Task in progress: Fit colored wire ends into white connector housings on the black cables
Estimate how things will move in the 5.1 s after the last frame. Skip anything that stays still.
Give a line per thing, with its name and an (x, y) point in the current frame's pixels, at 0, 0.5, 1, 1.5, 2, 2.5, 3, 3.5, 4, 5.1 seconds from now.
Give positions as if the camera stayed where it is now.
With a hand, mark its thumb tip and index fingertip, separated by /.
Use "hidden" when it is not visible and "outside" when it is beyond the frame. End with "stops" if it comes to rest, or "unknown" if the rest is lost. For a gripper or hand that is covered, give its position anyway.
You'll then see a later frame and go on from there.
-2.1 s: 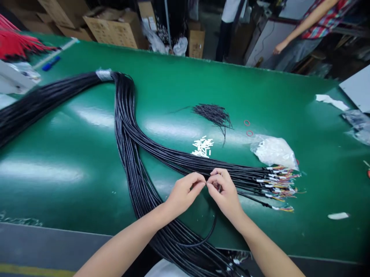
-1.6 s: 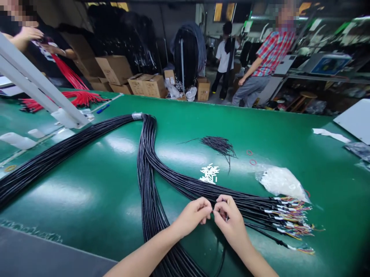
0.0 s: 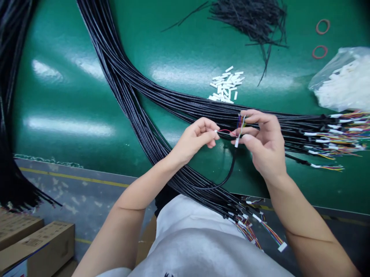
black cable with colored wire ends: (232, 165) (234, 166) (236, 173) (234, 171) (233, 171) (234, 174) (233, 176) (231, 177) (233, 177) (234, 174)
white connector housing: (216, 132) (217, 133) (219, 141) (224, 140) (222, 142) (227, 136) (226, 138) (226, 141) (227, 140) (224, 139)
left hand: (223, 134)/(218, 131) (222, 133)/(218, 131) (229, 131)/(226, 133) (232, 130)/(221, 136) (234, 134)/(223, 137) (232, 138)/(223, 135) (232, 143)/(230, 135) (232, 141)/(229, 137) (232, 144)/(230, 135) (229, 141)/(227, 134)
right hand: (240, 135)/(243, 125) (242, 125)/(243, 129) (234, 138)/(235, 144) (249, 126)/(233, 133) (232, 141)/(236, 143) (232, 140)/(232, 142) (233, 143)/(233, 145) (235, 142)/(234, 144) (238, 142)/(235, 144) (232, 140)/(233, 140)

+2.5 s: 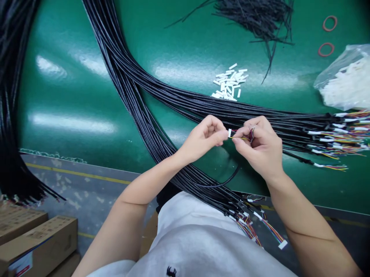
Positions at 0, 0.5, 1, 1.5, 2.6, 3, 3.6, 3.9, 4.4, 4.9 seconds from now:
white connector housing: (230, 133) (229, 135) (229, 138) (230, 137) (226, 136) (221, 133) stops
left hand: (235, 135)/(225, 133) (235, 140)/(233, 132) (234, 138)/(232, 134) (235, 141)/(232, 133) (232, 138)/(230, 131) (224, 134)/(226, 129) (220, 135)/(224, 129) stops
right hand: (234, 137)/(234, 140) (235, 141)/(236, 143) (237, 140)/(236, 142) (240, 139)/(238, 142) (234, 138)/(236, 137) (247, 126)/(247, 129) (244, 127)/(248, 129) (243, 130)/(249, 130) (241, 127)/(244, 128) (242, 130)/(248, 130)

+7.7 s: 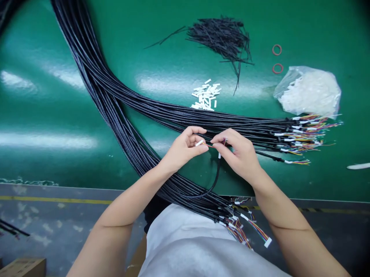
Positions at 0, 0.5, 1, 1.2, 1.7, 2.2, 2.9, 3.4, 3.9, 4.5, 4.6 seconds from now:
black cable with colored wire ends: (217, 174) (221, 172) (217, 177) (217, 179) (215, 182) (215, 182) (215, 183) (216, 171) stops
white connector housing: (199, 143) (208, 136) (204, 139) (206, 140) (206, 148) (206, 147) (206, 149) (199, 138) stops
left hand: (212, 148)/(205, 132) (214, 159)/(210, 142) (210, 152)/(207, 136) (205, 137)/(209, 136) (209, 150)/(210, 147) (209, 149)/(208, 147) (215, 156)/(207, 148) (206, 137)/(201, 137) stops
right hand: (215, 143)/(212, 145) (223, 134)/(219, 135) (212, 151)/(207, 150) (211, 150)/(209, 152) (214, 151)/(213, 156) (214, 150)/(213, 154) (213, 150)/(212, 155) (223, 131)/(220, 134) (219, 136)/(225, 138) stops

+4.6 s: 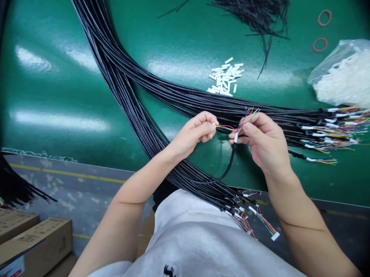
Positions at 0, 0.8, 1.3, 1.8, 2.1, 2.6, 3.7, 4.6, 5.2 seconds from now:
white connector housing: (214, 125) (215, 125) (214, 124) (212, 125) (213, 125) (214, 127) (220, 150) (218, 134) (212, 138)
left hand: (222, 125)/(215, 125) (222, 125)/(217, 125) (220, 125)/(215, 124) (218, 124)/(213, 125) (218, 125)/(214, 125) (220, 127)/(214, 126) (226, 142)/(222, 146) (236, 137)/(217, 135) (231, 132)/(223, 134)
right hand: (240, 124)/(244, 126) (239, 126)/(245, 128) (240, 123)/(244, 126) (240, 126)/(242, 128) (234, 132)/(240, 131) (233, 133)/(241, 132) (230, 137)/(235, 134) (236, 127)/(242, 124) (232, 135)/(240, 131)

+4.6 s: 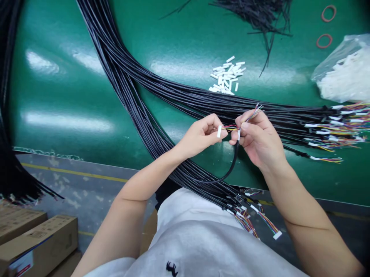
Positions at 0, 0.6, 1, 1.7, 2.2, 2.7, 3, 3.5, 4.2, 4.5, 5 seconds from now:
black cable with colored wire ends: (234, 162) (232, 163) (231, 164) (232, 165) (231, 164) (230, 169) (231, 167) (234, 164) (232, 166) (235, 168) (233, 170)
white connector housing: (219, 132) (214, 136) (217, 137) (226, 122) (220, 128) (216, 132) (219, 128) (221, 120) (225, 122) (227, 127) (227, 130)
left hand: (237, 135)/(218, 133) (232, 129)/(225, 132) (233, 133)/(224, 135) (229, 131)/(224, 133) (234, 133)/(227, 123) (234, 139)/(225, 131) (232, 136)/(230, 132) (227, 134)/(225, 121) (224, 136)/(231, 132) (227, 134)/(229, 119) (231, 133)/(231, 127)
right hand: (237, 125)/(243, 122) (233, 133)/(241, 128) (231, 132)/(233, 133) (230, 131)/(235, 130) (228, 131)/(232, 128) (228, 135)/(230, 130) (231, 133)/(234, 133) (233, 136)/(239, 132) (228, 134)/(228, 136) (231, 135)/(232, 138) (231, 137)/(232, 138)

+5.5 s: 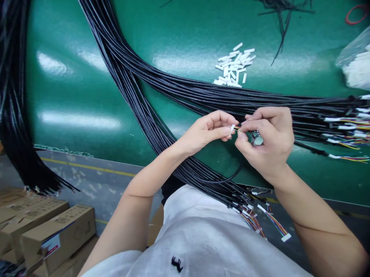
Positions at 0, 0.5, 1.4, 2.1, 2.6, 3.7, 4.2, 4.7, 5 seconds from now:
black cable with colored wire ends: (239, 169) (238, 169) (239, 159) (241, 160) (242, 160) (242, 158) (239, 160) (242, 164) (241, 163)
white connector housing: (232, 128) (233, 130) (221, 120) (221, 122) (221, 122) (235, 119) (225, 129) (244, 109) (243, 109)
left hand: (238, 131)/(236, 125) (240, 136)/(234, 126) (225, 122)/(225, 118) (224, 124)/(225, 121) (226, 126)/(225, 121) (239, 124)/(225, 128) (232, 116)/(222, 120) (232, 129)/(226, 125) (235, 127)/(237, 129)
right hand: (240, 132)/(238, 134) (241, 130)/(237, 134) (250, 112)/(247, 113) (256, 110)/(249, 115) (255, 112)/(255, 118) (254, 111)/(257, 113) (238, 131)/(247, 125) (242, 129)/(251, 125) (241, 129)/(249, 125)

